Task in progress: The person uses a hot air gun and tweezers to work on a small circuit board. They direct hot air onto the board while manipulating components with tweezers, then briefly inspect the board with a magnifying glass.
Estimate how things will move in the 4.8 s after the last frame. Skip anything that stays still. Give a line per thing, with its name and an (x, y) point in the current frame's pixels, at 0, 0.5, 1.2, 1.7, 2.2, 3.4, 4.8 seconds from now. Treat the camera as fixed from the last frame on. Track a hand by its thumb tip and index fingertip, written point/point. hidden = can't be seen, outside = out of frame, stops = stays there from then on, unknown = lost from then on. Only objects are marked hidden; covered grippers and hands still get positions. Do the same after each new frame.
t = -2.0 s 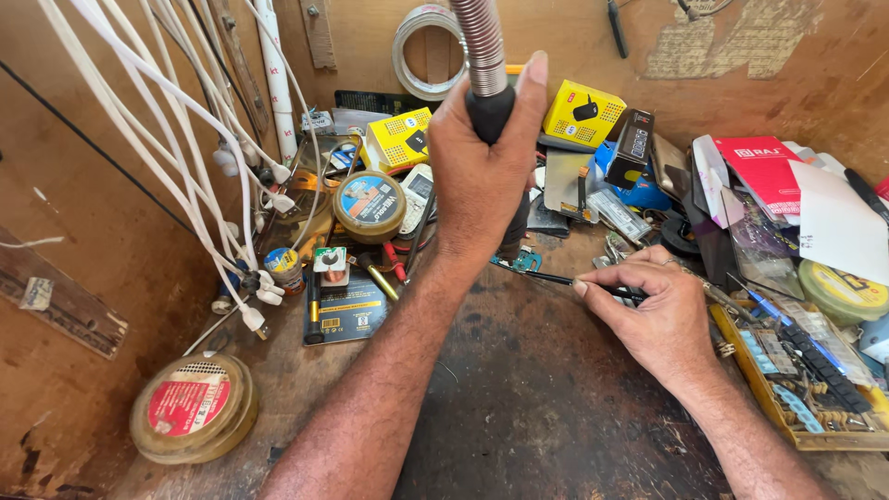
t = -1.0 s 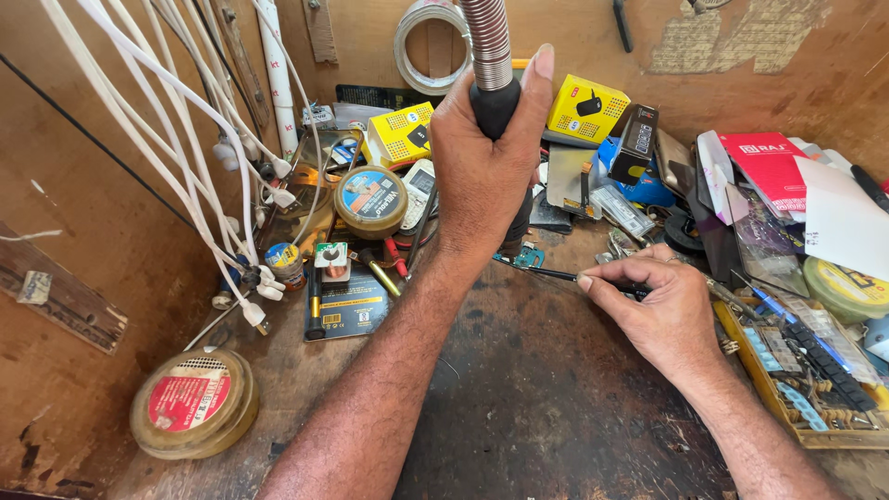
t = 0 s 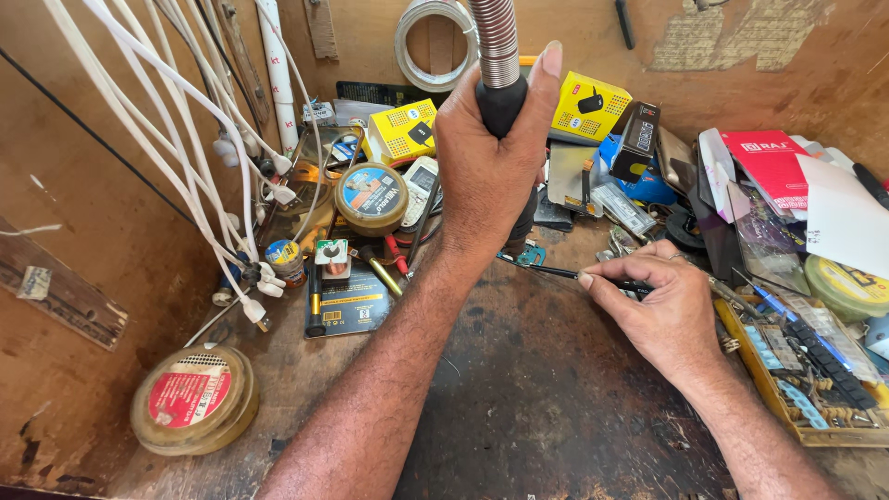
black tweezers: (576, 275) (576, 275) (601, 267) (598, 270) (594, 269) (581, 277) (577, 278)
left hand: (553, 62)/(538, 112) (555, 62)/(543, 107) (558, 68)/(552, 92) (566, 72)/(558, 97) (557, 57)/(539, 109) (562, 67)/(556, 89) (561, 63)/(542, 111)
right hand: (590, 286)/(593, 273) (589, 284)/(594, 272) (601, 275)/(607, 255) (600, 278)/(605, 257) (597, 279)/(602, 260) (590, 288)/(593, 271) (587, 288)/(590, 271)

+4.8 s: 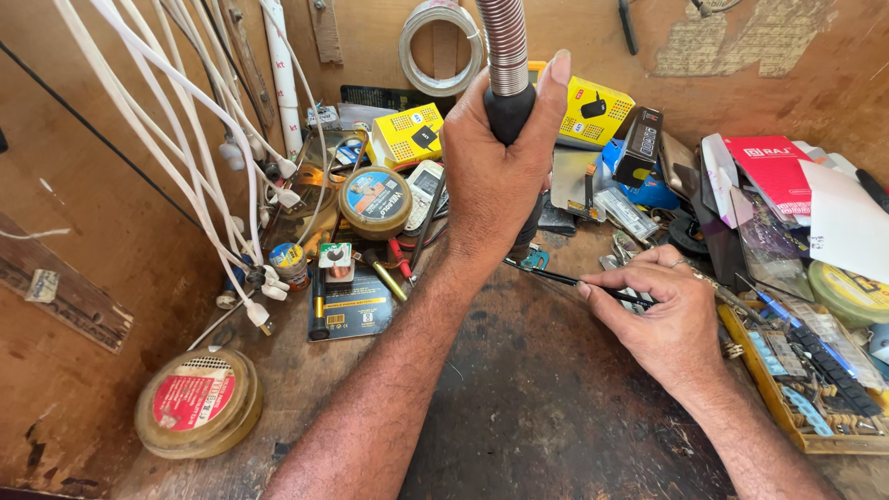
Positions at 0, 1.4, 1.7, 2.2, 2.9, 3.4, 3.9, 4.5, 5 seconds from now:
hot air gun with black handle and ribbed hose: (508, 115) (507, 117) (506, 118) (507, 117) (513, 119) (495, 109) (521, 103) (529, 97) (518, 120)
black tweezers: (579, 283) (580, 283) (580, 282) (582, 281) (601, 277) stops
left hand: (564, 70)/(545, 118) (559, 74)/(552, 106) (558, 77)/(552, 106) (561, 71)/(545, 118) (572, 69)/(560, 103) (549, 62)/(542, 105) (573, 67)/(563, 107) (588, 41)/(566, 96) (569, 69)/(557, 106)
right hand: (589, 294)/(593, 277) (590, 293)/(593, 277) (590, 293)/(595, 277) (594, 291)/(599, 279) (601, 283)/(606, 268) stops

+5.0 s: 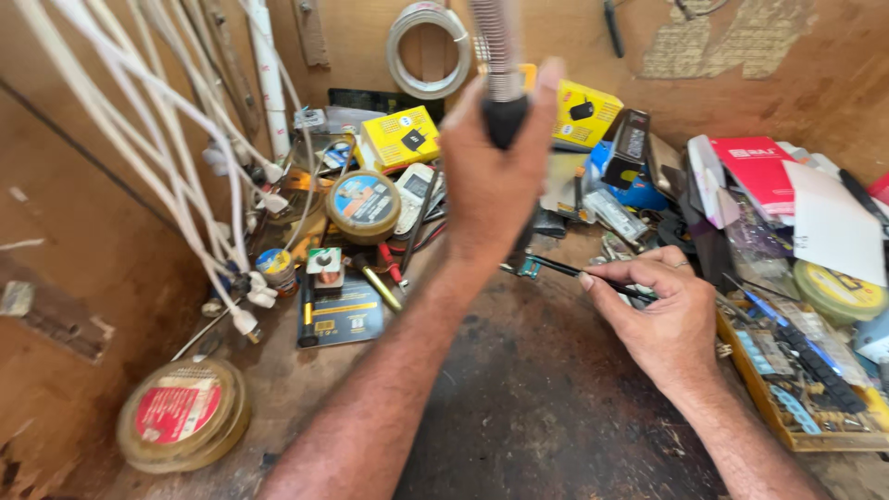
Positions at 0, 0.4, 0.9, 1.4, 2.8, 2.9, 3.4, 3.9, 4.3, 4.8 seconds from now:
hot air gun with black handle and ribbed hose: (504, 122) (497, 105) (508, 112) (482, 109) (511, 106) (480, 112) (507, 113) (513, 113) (499, 115) (506, 119)
left hand: (554, 70)/(543, 108) (550, 55)/(532, 100) (559, 74)/(540, 117) (532, 62)/(525, 111) (556, 60)/(540, 103) (530, 65)/(524, 110) (558, 66)/(540, 106) (563, 73)/(544, 110) (551, 65)/(536, 109) (560, 74)/(542, 114)

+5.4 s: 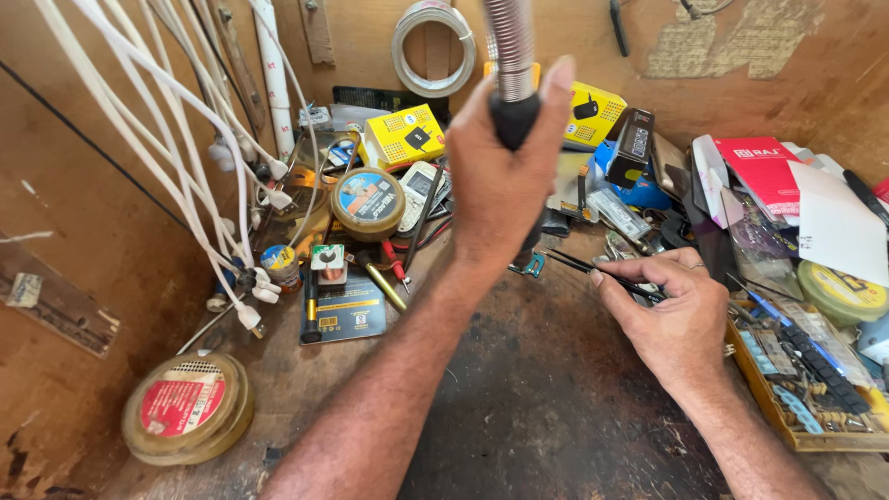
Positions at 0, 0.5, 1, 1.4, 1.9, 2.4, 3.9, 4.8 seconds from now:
hot air gun with black handle and ribbed hose: (514, 121) (490, 117) (516, 120) (491, 117) (517, 120) (501, 120) (492, 124) (500, 122)
left hand: (567, 78)/(551, 118) (544, 71)/(540, 108) (569, 78)/(552, 113) (543, 65)/(542, 98) (570, 81)/(556, 115) (550, 77)/(541, 120) (540, 72)/(529, 117) (548, 81)/(542, 109)

